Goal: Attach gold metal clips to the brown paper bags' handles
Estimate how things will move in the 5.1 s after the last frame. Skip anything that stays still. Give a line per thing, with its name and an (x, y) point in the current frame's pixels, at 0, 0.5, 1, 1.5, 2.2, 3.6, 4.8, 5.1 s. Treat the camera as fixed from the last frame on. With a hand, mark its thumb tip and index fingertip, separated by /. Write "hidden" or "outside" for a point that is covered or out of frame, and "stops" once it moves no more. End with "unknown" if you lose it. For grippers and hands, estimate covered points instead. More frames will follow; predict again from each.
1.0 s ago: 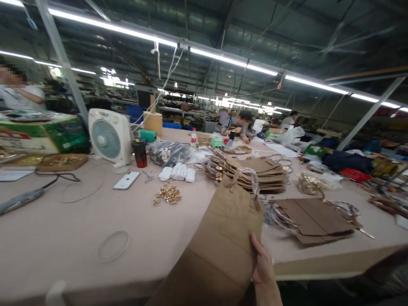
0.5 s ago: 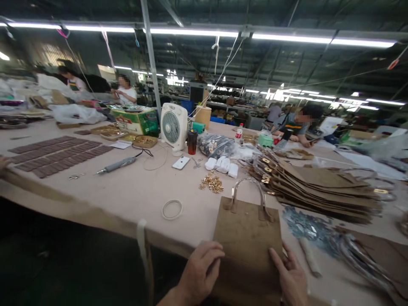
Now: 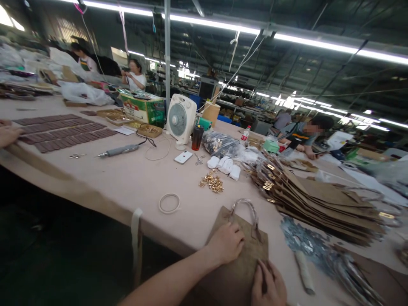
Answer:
brown bag with wrapped handles: (235, 268) (237, 256) (236, 242) (237, 248) (237, 261) stops
gold metal clip: hidden hidden (218, 188) (225, 190) (238, 217) (242, 219) stops
left hand: (246, 246)/(243, 243) (242, 240)/(245, 232) (234, 225)/(240, 215) (232, 226)/(239, 224) (239, 220)/(242, 216) (241, 223)/(242, 221) stops
right hand: (256, 266)/(260, 261) (240, 210)/(240, 205) (220, 190)/(218, 188) (227, 188)/(225, 189) (242, 224)/(239, 221) (245, 226)/(243, 222) (245, 226)/(244, 227) (247, 226)/(246, 224)

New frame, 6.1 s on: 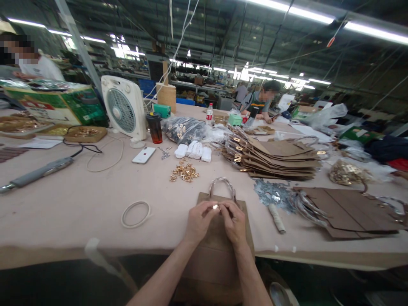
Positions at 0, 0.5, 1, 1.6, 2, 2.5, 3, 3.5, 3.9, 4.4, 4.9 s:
brown bag with wrapped handles: (215, 247) (215, 247) (215, 247) (215, 247) (215, 248) (212, 242) (212, 237) (212, 238) stops
gold metal clip: (215, 207) (220, 206) (220, 207) (227, 204) (228, 202) (233, 200) (228, 204) (225, 205) (223, 204) stops
left hand: (218, 209)/(219, 205) (219, 209)/(219, 203) (218, 209)/(222, 203) (211, 205)/(208, 192) (209, 205)/(200, 191) (211, 202)/(217, 203) (209, 200)/(216, 206) (209, 201)/(216, 205) (209, 203)/(216, 203) stops
right hand: (222, 207)/(219, 207) (227, 204)/(223, 200) (225, 204)/(215, 205) (229, 205)/(229, 199) (233, 203)/(233, 197) (234, 205)/(235, 199) (231, 209)/(230, 203) (229, 210)/(226, 204) (229, 211)/(223, 206) (227, 212)/(222, 203) (227, 210)/(221, 203)

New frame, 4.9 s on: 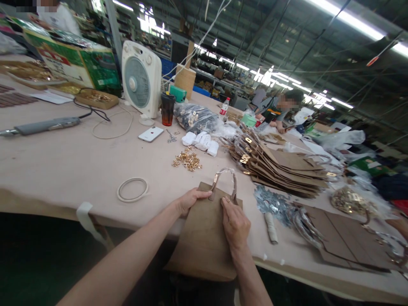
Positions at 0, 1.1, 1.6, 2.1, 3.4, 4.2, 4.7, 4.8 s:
left hand: (213, 195)/(217, 196) (215, 195)/(218, 197) (215, 201)/(213, 195) (179, 215)/(183, 204) (138, 206)/(145, 204) (137, 202)/(141, 204) (147, 201)/(153, 193) (149, 200)/(154, 186)
right hand: (226, 208)/(222, 199) (228, 216)/(220, 198) (223, 221)/(218, 203) (204, 224)/(209, 209) (144, 207)/(142, 206) (140, 206)/(136, 207) (173, 201)/(172, 202) (201, 196)/(200, 196)

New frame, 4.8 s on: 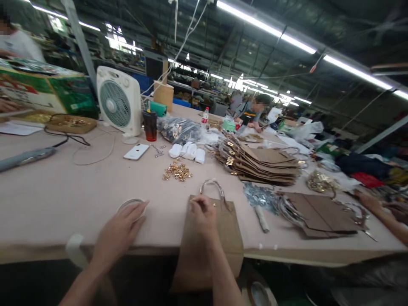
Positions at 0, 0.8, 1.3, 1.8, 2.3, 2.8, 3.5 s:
brown bag with wrapped handles: (214, 240) (208, 240) stops
left hand: (144, 218)/(148, 203) (207, 210)/(209, 202) (207, 210)/(208, 204) stops
right hand: (193, 203)/(193, 203) (218, 201)/(216, 203) (216, 201)/(214, 203) (219, 202)/(217, 200) (215, 206)/(210, 203) (215, 206)/(211, 202) (213, 205)/(212, 207)

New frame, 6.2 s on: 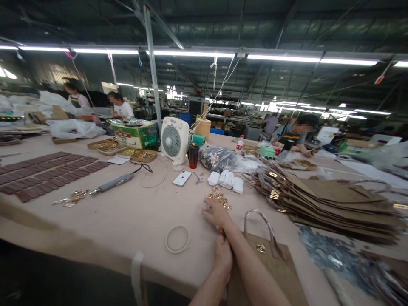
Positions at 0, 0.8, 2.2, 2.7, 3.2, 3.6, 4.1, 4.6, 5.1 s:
right hand: (207, 210)/(205, 201) (208, 222)/(203, 211) unknown

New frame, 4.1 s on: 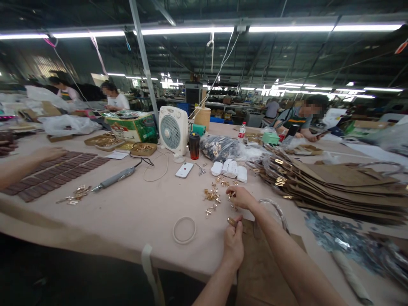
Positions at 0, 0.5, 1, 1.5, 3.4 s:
brown bag with wrapped handles: (263, 268) (263, 268) (263, 268) (263, 268) (301, 274)
left hand: (241, 220)/(242, 216) (240, 220)/(241, 216) (240, 220)/(244, 223) (242, 221)/(242, 216) (249, 202)/(247, 188)
right hand: (233, 199)/(226, 195) (230, 190)/(224, 183) (209, 202)/(203, 200) (233, 189)/(232, 184) (309, 272)/(314, 261)

